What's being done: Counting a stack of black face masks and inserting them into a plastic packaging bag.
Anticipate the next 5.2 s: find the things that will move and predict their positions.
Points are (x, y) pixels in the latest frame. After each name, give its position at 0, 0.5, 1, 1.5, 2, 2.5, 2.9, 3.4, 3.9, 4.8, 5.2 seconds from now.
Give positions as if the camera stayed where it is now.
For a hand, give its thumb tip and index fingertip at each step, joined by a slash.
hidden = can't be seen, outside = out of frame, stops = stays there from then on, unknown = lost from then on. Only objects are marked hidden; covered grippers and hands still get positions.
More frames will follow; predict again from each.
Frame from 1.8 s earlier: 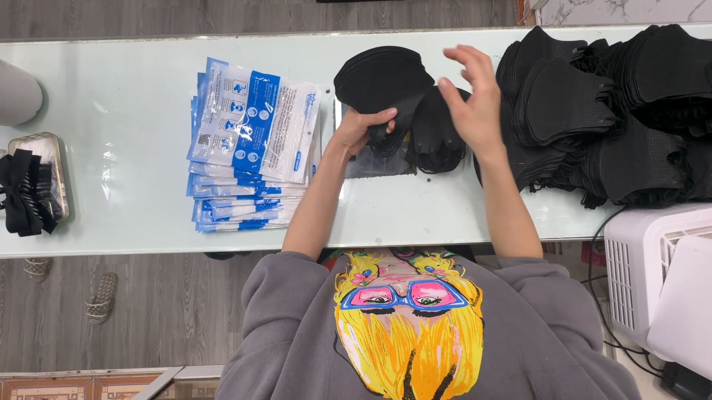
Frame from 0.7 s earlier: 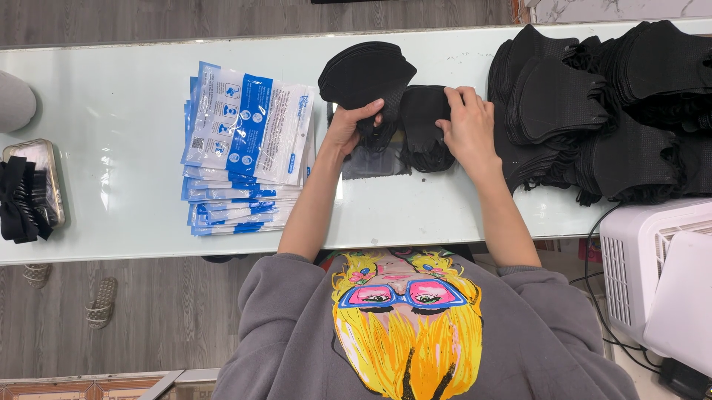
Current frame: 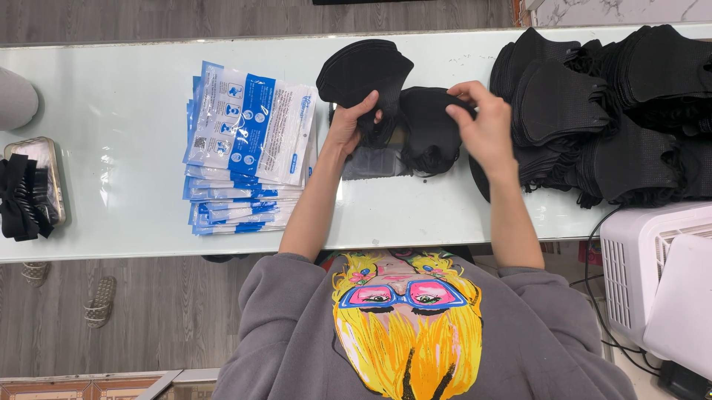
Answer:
stack of black face masks: (363, 73) (370, 73) (377, 83) (366, 75) (365, 76) (357, 71) (371, 76) (376, 84) (369, 79) (364, 74) (371, 78)
black face mask: (434, 113) (391, 89) hidden hidden hidden hidden hidden hidden hidden hidden hidden
black face mask: hidden hidden (454, 111) (430, 111) (427, 112) (441, 112) (392, 95) hidden hidden hidden hidden
black face mask: hidden hidden hidden hidden hidden hidden hidden (455, 109) (432, 112) (450, 102) (393, 94)
left hand: (379, 94)/(375, 82) (338, 89)/(393, 86) (395, 118)/(391, 112) (387, 104)/(381, 104) (385, 105)/(381, 89) (364, 87)/(372, 82) (356, 104)/(398, 100) (393, 113)/(392, 100) (392, 107)/(386, 100) (368, 88)/(377, 86) (348, 99)/(391, 89)
right hand: (447, 109)/(450, 96) (413, 71)/(415, 64) (398, 74)/(406, 48) (442, 120)/(450, 87) (444, 125)/(448, 96) (466, 99)/(466, 94) (406, 77)/(407, 70) (398, 84)/(401, 63) (447, 115)/(449, 91) (478, 82)/(485, 73) (414, 70)/(414, 66)

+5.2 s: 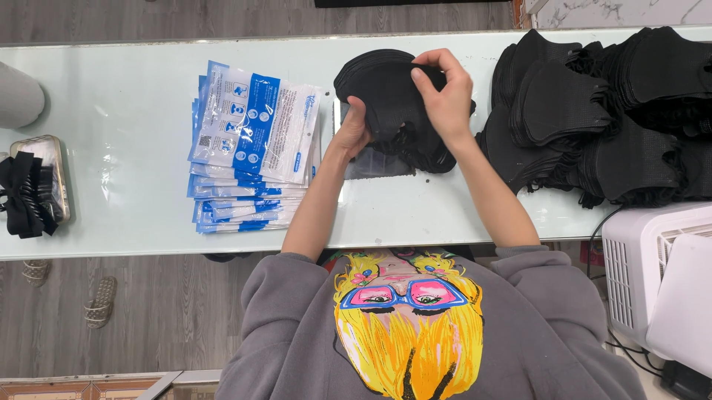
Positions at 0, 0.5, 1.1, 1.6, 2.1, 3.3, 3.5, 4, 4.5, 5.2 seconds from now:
black face mask: hidden (458, 109) (432, 113) (428, 111) (445, 97) hidden hidden hidden hidden hidden
black face mask: hidden hidden hidden hidden hidden hidden (433, 113) (429, 112) (426, 112) (460, 91)
left hand: (351, 99)/(393, 89) (396, 119)/(398, 110) (395, 114)/(390, 106) (393, 115)/(388, 104) (384, 99)/(381, 94) (399, 119)/(394, 114) (393, 111)/(388, 102) (390, 108)/(384, 97) (390, 106)/(384, 96) (386, 97)/(382, 88)
right hand: (416, 70)/(417, 66) (400, 79)/(402, 71) (436, 122)/(446, 85) (436, 124)/(444, 88) (469, 80)/(466, 74) (421, 69)/(422, 50) (452, 84)/(451, 60) (439, 120)/(445, 86) (440, 120)/(443, 88) (482, 80)/(484, 73)

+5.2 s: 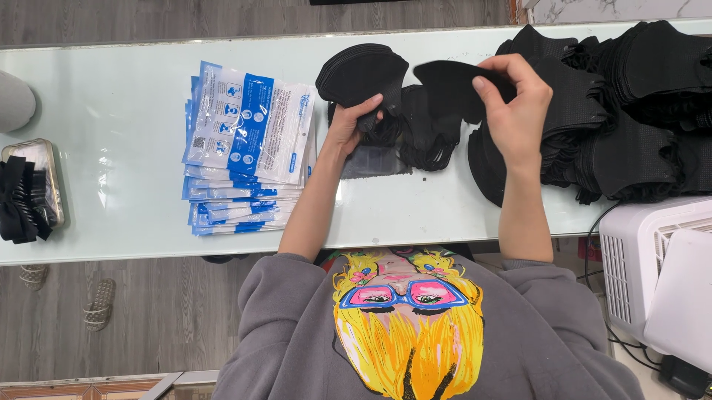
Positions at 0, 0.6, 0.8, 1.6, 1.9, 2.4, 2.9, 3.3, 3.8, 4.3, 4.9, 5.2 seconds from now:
stack of black face masks: (360, 77) (370, 79) (375, 84) (367, 79) (364, 79) (360, 76) (355, 73) (364, 74) (371, 80) (361, 92) (366, 101) (368, 106)
black face mask: (456, 90) (389, 90) hidden hidden hidden hidden hidden hidden hidden hidden hidden hidden
black face mask: hidden hidden (456, 110) (427, 111) (426, 112) (427, 112) (422, 98) (382, 87) hidden hidden hidden hidden
left hand: (382, 97)/(378, 88) (355, 83)/(395, 92) (389, 103)/(391, 92) (387, 106)/(382, 94) (386, 106)/(380, 95) (382, 101)/(375, 88) (373, 96)/(376, 90) (333, 86)/(383, 82) (385, 100)/(386, 95) (322, 79)/(312, 55) (361, 92)/(355, 61) (368, 98)/(361, 72)
right hand: (478, 79)/(480, 72) (408, 72)/(407, 63) (399, 78)/(398, 61) (437, 125)/(446, 87) (436, 126)/(449, 87) (447, 116)/(453, 97) (443, 74)/(448, 63) (413, 63)/(414, 59) (385, 81)/(425, 40) (371, 106)/(382, 84) (365, 111)/(373, 80) (357, 122)/(386, 71)

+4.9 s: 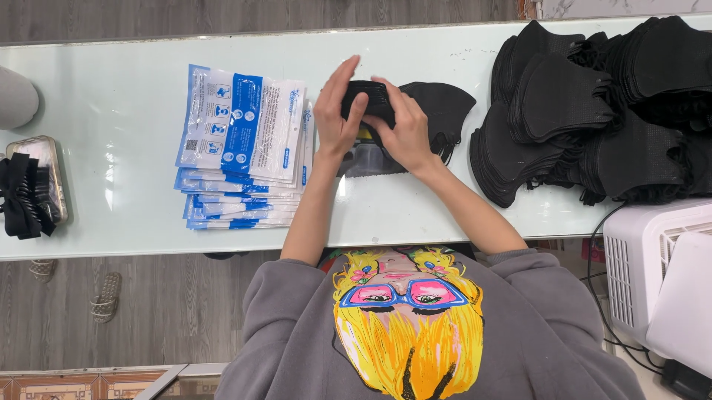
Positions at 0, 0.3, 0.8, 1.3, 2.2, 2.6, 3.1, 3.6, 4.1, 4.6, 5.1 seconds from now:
stack of black face masks: (368, 102) (370, 107) (362, 107) (369, 111) (375, 108) (376, 109) (378, 108) (383, 108) (380, 106) (402, 90) (413, 85)
blue and white plastic packaging bag: (241, 123) (241, 123) (241, 123) (241, 123) (241, 123) (241, 123) (241, 123) (241, 137) (236, 132) (342, 97) (349, 103)
left hand: (363, 94)/(357, 61) (371, 99)/(363, 73) (372, 103)/(355, 77) (385, 112)/(369, 74) (386, 111)/(363, 96) (390, 113)/(369, 81) (390, 108)/(369, 97) (291, 124)/(280, 111) (282, 134)/(281, 141) (347, 98)/(345, 106) (371, 110)/(371, 102)
right hand: (367, 111)/(375, 81) (359, 122)/(389, 72) (360, 118)/(369, 88) (358, 134)/(385, 81) (372, 122)/(384, 102) (378, 120)/(378, 104) (377, 120)/(383, 109) (377, 119)/(384, 96) (375, 117)/(383, 93) (405, 103)/(435, 89) (406, 94)/(423, 74)

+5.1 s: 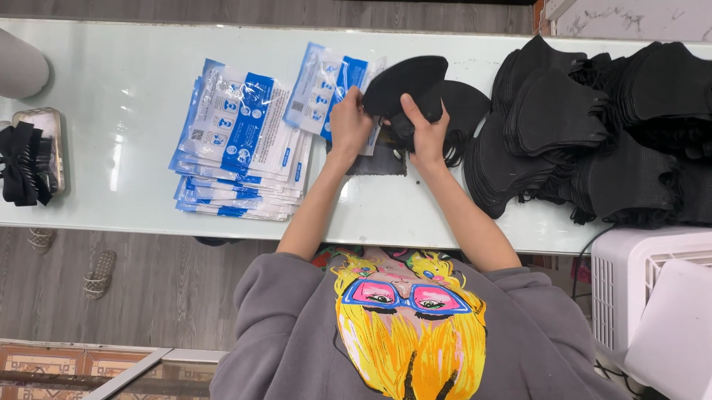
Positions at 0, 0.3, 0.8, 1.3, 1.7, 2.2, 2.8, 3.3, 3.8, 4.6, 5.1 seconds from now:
stack of black face masks: (406, 88) (406, 89) (393, 100) (391, 111) (400, 127) hidden hidden (378, 115) hidden hidden hidden
blue and white plastic packaging bag: (333, 98) (332, 91) (333, 94) (331, 102) (350, 94) (381, 108) (398, 126) (367, 128) (366, 131) (370, 133) (374, 137)
left hand: (366, 110)/(366, 102) (361, 94)/(360, 97) (378, 93)/(374, 108) (376, 81)/(370, 90) (399, 93)/(397, 96) (432, 147)/(434, 140) (387, 130)/(391, 107) (327, 121)/(343, 105) (348, 126)/(353, 115) (337, 125)/(344, 136) (339, 127)/(348, 122)
right hand: (398, 96)/(418, 77) (400, 93)/(419, 75) (376, 114)/(383, 99) (385, 112)/(389, 125) (385, 119)/(408, 134) (413, 138)/(415, 136) (413, 133)/(409, 132) (376, 149)/(393, 141) (388, 133)/(399, 132) (406, 124)/(407, 116) (424, 118)/(425, 124)

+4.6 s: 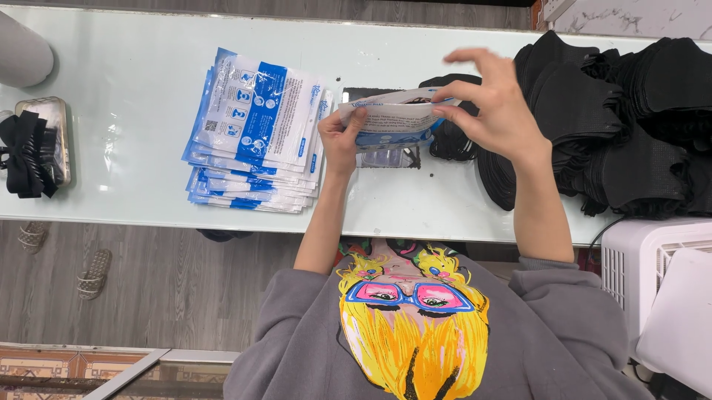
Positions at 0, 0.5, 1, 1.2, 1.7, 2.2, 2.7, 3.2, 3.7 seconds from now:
blue and white plastic packaging bag: (397, 118) (400, 122) (398, 123) (397, 126) (399, 133) (402, 135) (411, 129) (443, 82) (294, 50)
left hand: (362, 111)/(367, 123) (364, 112)/(371, 108) (358, 111)/(364, 106) (357, 114)/(362, 110) (383, 120)/(383, 119) (366, 119)/(385, 127) (392, 127)/(389, 107) (390, 119)/(393, 102) (263, 68)/(239, 50)
right hand: (435, 108)/(436, 100) (449, 104)/(451, 109) (435, 104)/(441, 110) (419, 110)/(426, 114) (408, 119)/(411, 121) (410, 120)/(408, 129) (406, 114)/(410, 121) (481, 91)/(476, 87) (441, 106)/(437, 92)

